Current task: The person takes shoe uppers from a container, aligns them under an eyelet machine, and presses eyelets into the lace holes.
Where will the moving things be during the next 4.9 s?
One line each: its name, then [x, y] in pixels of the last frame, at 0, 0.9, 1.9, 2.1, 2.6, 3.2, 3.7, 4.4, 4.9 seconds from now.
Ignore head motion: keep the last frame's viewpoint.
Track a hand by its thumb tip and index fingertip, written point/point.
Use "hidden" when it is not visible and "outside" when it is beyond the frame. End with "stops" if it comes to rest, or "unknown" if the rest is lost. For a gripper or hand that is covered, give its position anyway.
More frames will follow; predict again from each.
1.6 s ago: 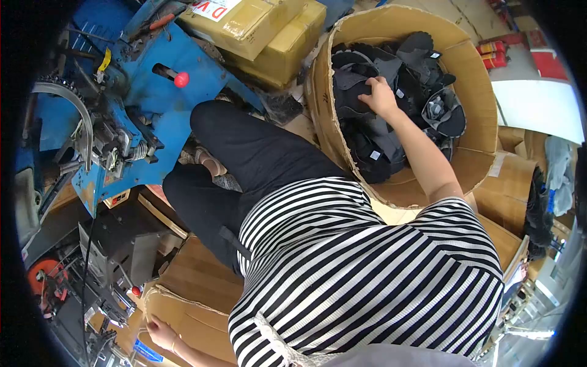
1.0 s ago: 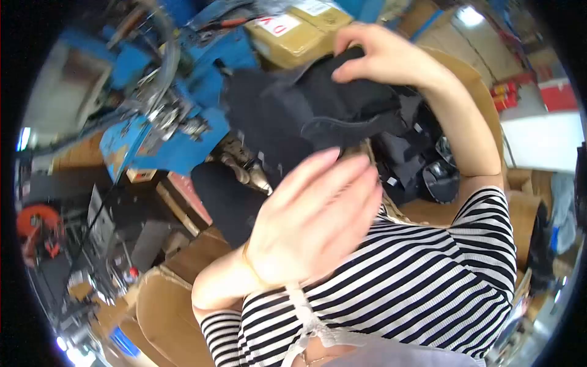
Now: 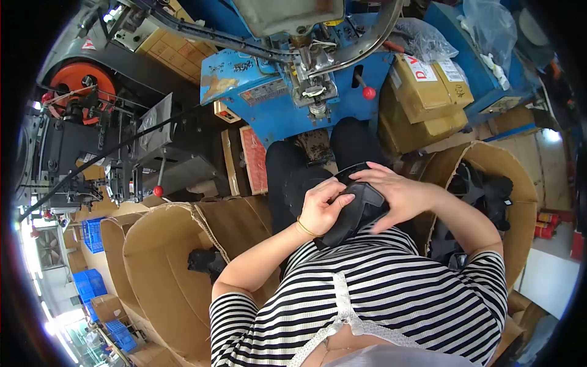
black leather shoe upper: [345, 206] [343, 152] [334, 118] [334, 116] [327, 116] [323, 117] [324, 118] [319, 119] [320, 120]
left hand: [350, 197]/[344, 192] [289, 158]/[300, 134] [292, 97]/[299, 81] [291, 99]/[299, 81] [279, 106]/[288, 86] [272, 103]/[276, 85] [274, 110]/[276, 93] [268, 116]/[270, 99] [265, 111]/[263, 91]
right hand: [370, 218]/[356, 190] [359, 127]/[354, 124] [355, 93]/[353, 89] [355, 91]/[353, 88] [345, 86]/[344, 85] [338, 83]/[336, 80] [339, 86]/[336, 88] [331, 83]/[331, 87] [330, 84]/[329, 88]

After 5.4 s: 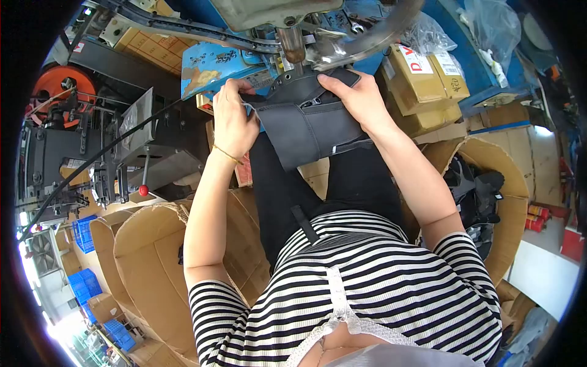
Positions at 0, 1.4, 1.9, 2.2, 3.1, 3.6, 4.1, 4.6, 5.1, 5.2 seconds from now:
black leather shoe upper: [307, 117] [295, 127] [292, 133] [289, 133] [282, 190] [322, 190] [334, 189] [342, 162] [335, 116] [334, 112]
left hand: [250, 109]/[249, 87] [247, 97]/[233, 84] [247, 114]/[229, 98] [239, 106]/[222, 90] [225, 167]/[245, 185] [296, 193]/[299, 191] [309, 204]/[310, 187] [303, 159]/[298, 149] [286, 90]/[284, 92] [285, 81]/[283, 87]
right hand: [322, 78]/[320, 78] [322, 77]/[322, 94] [311, 81]/[317, 97] [312, 81]/[316, 99] [324, 151]/[324, 126] [344, 172]/[339, 168] [361, 187]/[348, 178] [364, 170]/[353, 152] [362, 111]/[355, 106] [361, 103]/[354, 101]

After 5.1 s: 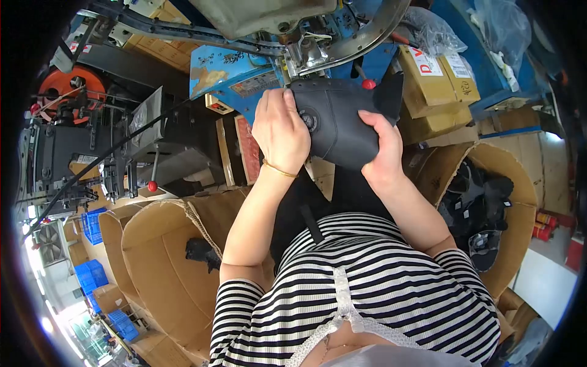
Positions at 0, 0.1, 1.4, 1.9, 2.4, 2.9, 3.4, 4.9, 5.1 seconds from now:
black leather shoe upper: [338, 120] [337, 115] [328, 114] [324, 114] [319, 113] [317, 115] [311, 115] [295, 116] [294, 115]
left hand: [288, 93]/[287, 95] [287, 85]/[286, 90] [284, 83]/[282, 93] [280, 81]/[280, 90] [285, 76]/[279, 87] [287, 75]/[280, 89] [281, 75]/[277, 90] [281, 74]/[274, 86] [284, 79]/[278, 85]
right hand: [365, 115]/[359, 110] [365, 107]/[358, 105] [350, 94]/[346, 99] [346, 92]/[341, 98] [329, 95]/[326, 98] [335, 95]/[329, 99] [327, 87]/[320, 93] [293, 103]/[292, 93] [292, 105]/[292, 93]

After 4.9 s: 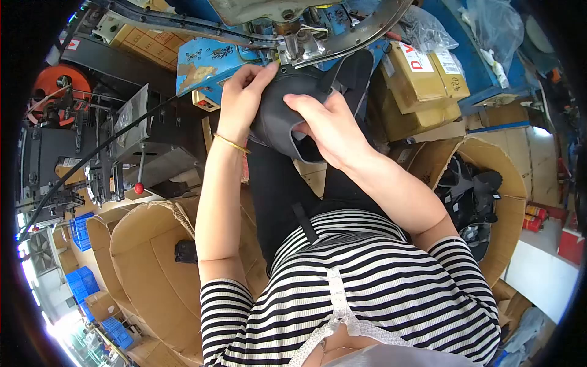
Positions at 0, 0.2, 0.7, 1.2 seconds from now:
left hand: [274, 68]/[266, 80] [277, 72]/[271, 79] [280, 72]/[270, 79] [284, 83]/[278, 84]
right hand: [289, 96]/[287, 86] [287, 99]/[286, 86] [286, 100]/[284, 88] [281, 118]/[280, 98]

